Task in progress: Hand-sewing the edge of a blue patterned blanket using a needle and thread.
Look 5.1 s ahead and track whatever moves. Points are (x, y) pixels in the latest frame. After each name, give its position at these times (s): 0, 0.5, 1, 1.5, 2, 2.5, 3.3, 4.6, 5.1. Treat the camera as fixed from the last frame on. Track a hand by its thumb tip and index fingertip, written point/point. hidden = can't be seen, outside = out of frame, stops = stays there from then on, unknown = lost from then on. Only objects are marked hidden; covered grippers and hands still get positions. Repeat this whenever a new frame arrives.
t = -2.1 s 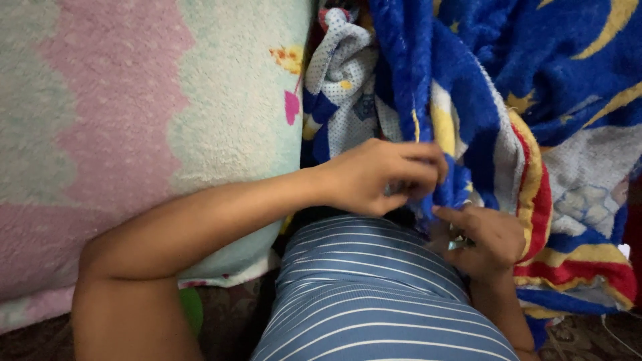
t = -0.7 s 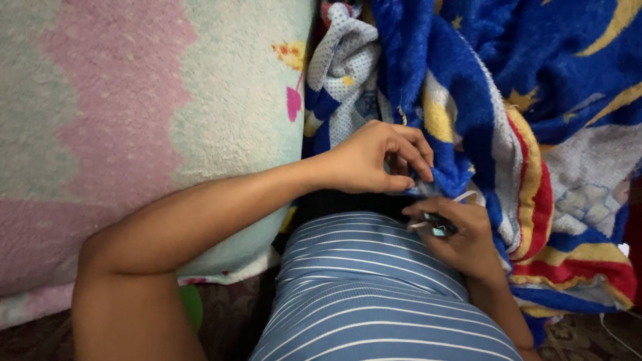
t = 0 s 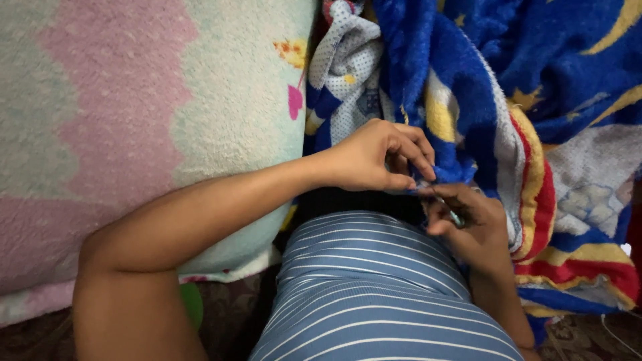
small metal thread snips: (450, 212) (443, 197) (437, 195) (475, 207) (459, 214) (473, 202) (436, 189) (463, 200) (462, 212)
left hand: (414, 182)/(432, 173) (412, 189)/(432, 177) (412, 189)/(433, 178) (410, 193)/(439, 181) (407, 184)/(430, 166) (413, 178)/(428, 173) (419, 181)/(434, 161) (418, 188)/(435, 175) (416, 172)/(420, 160)
right hand: (424, 217)/(428, 195) (455, 201)/(438, 187) (444, 199)/(437, 188) (457, 217)/(465, 169) (429, 204)/(438, 195) (467, 215)/(474, 179) (443, 192)/(439, 189) (435, 188)/(455, 175) (431, 196)/(440, 193)

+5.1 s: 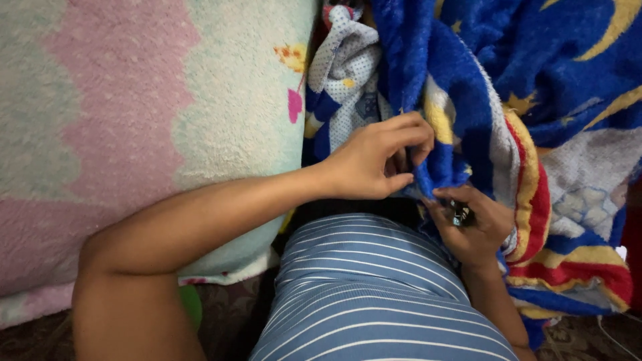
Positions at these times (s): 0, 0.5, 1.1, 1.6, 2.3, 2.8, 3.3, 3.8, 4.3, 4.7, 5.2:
small metal thread snips: (458, 213) (467, 212) (434, 200) (431, 194) (435, 193) (432, 192) (429, 189) (426, 188) (465, 210) (453, 216) (463, 218)
left hand: (413, 174)/(417, 162) (404, 181)/(419, 181) (409, 178)/(425, 173) (410, 176)/(427, 168) (412, 177)/(427, 167) (413, 179)/(429, 165) (413, 182)/(429, 167) (411, 185)/(428, 170) (403, 202)/(431, 199) (421, 191)/(427, 179) (405, 191)/(416, 195)
right hand: (428, 198)/(437, 194) (435, 195)/(449, 190) (433, 206)/(430, 185) (438, 198)/(424, 181) (445, 196)/(432, 183) (443, 196)/(432, 186) (439, 194)/(430, 186) (433, 192)/(430, 184) (431, 214)/(457, 182) (429, 208)/(440, 200) (436, 197)/(447, 194)

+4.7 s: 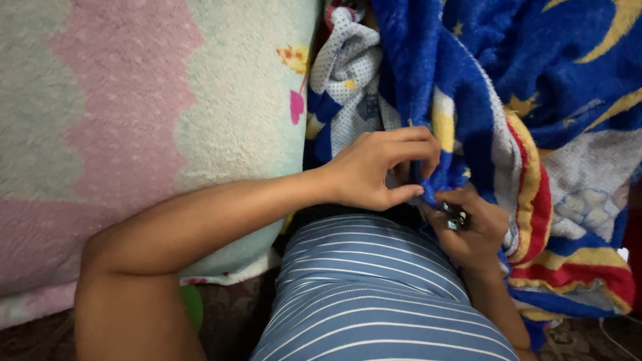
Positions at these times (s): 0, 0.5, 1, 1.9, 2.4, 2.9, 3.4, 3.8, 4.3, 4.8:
small metal thread snips: (453, 216) (464, 217) (462, 219) (435, 195) (429, 193) (429, 190) (460, 209) (453, 214) (462, 214) (459, 214)
left hand: (422, 190)/(428, 179) (406, 191)/(416, 195) (408, 180)/(427, 178) (411, 178)/(430, 168) (412, 182)/(432, 169) (412, 181)/(433, 167) (407, 203)/(425, 197) (409, 190)/(433, 167) (404, 188)/(414, 194) (400, 185)/(414, 192)
right hand: (430, 207)/(441, 200) (437, 197)/(447, 194) (472, 230)/(463, 198) (451, 198)/(435, 187) (439, 197)/(430, 187) (437, 196)/(432, 185) (424, 201)/(439, 187) (418, 206)/(432, 197) (429, 198)/(443, 193) (432, 195)/(443, 194)

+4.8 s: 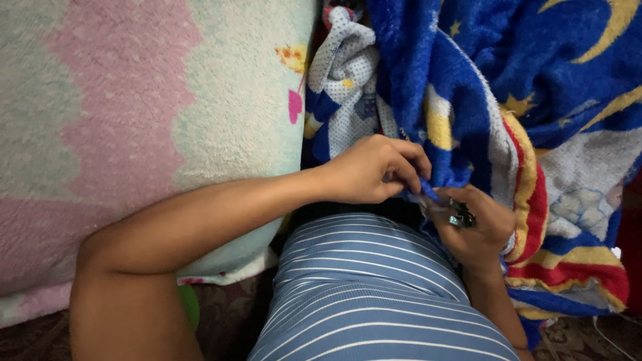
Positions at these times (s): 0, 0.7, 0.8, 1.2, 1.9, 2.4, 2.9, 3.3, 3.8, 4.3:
small metal thread snips: (458, 215) (429, 196) (428, 195) (430, 195) (431, 196) (428, 194) (466, 217) (458, 215) (444, 218) (469, 211)
left hand: (401, 185)/(415, 192) (404, 184)/(421, 179) (405, 182)/(422, 178) (406, 182)/(424, 174) (408, 187)/(427, 179) (410, 185)/(430, 173) (408, 190)/(432, 180) (414, 193)/(431, 176) (409, 189)/(410, 181) (405, 184)/(421, 183)
right hand: (432, 195)/(443, 194) (441, 201)/(426, 186) (442, 199)/(427, 186) (448, 199)/(431, 189) (441, 202)/(431, 192) (437, 196)/(430, 189) (442, 230)/(450, 183) (427, 206)/(440, 195) (417, 202)/(429, 200) (431, 212)/(450, 186)

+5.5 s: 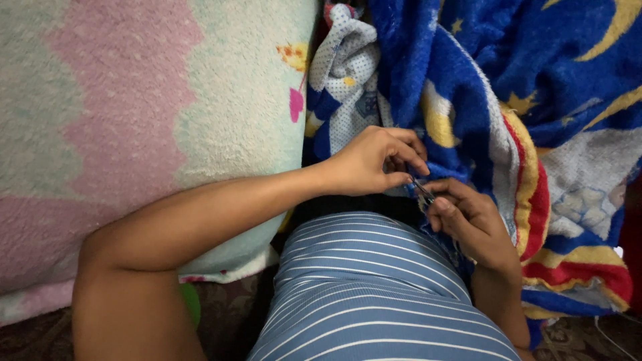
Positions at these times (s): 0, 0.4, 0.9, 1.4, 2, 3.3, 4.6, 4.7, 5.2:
small metal thread snips: (424, 194) (423, 193) (425, 195) (431, 196) (430, 194) (430, 192) (455, 207) (457, 206) (437, 225)
left hand: (411, 178)/(426, 172) (411, 178)/(426, 172) (412, 179)/(427, 171) (414, 181)/(430, 167) (417, 181)/(433, 165) (416, 188)/(438, 167) (402, 179)/(410, 181) (402, 180)/(410, 186) (405, 179)/(416, 179)
right hand: (440, 198)/(421, 188) (435, 197)/(420, 185) (438, 197)/(422, 186) (444, 199)/(434, 187) (442, 193)/(435, 184) (441, 196)/(434, 189) (431, 189)/(438, 188) (435, 188)/(444, 187) (412, 233)/(417, 201)

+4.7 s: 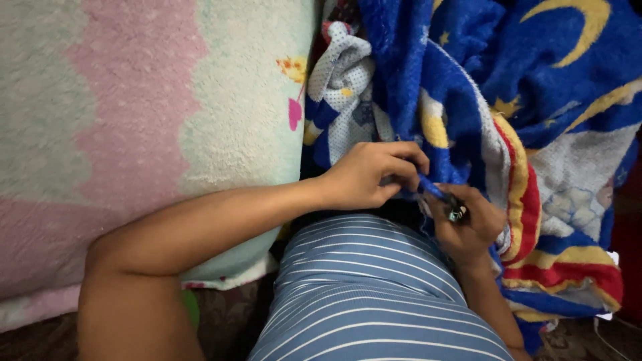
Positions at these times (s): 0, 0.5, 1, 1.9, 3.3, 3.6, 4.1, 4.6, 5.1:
small metal thread snips: (454, 209) (434, 227) (429, 211) (427, 206) (419, 189) (419, 188) (419, 188) stops
left hand: (400, 183)/(407, 189) (403, 182)/(413, 182) (401, 181)/(413, 180) (403, 178)/(416, 177) (405, 179)/(420, 173) (404, 179)/(419, 172) (403, 179)/(420, 173) (404, 180)/(420, 175) (408, 182)/(423, 170)
right hand: (432, 191)/(441, 191) (410, 235)/(415, 204) (408, 209)/(410, 196) (407, 213)/(413, 188) (430, 195)/(418, 189) (432, 193)/(421, 188) (430, 194)/(420, 189) (431, 194)/(421, 190) (438, 193)/(425, 192)

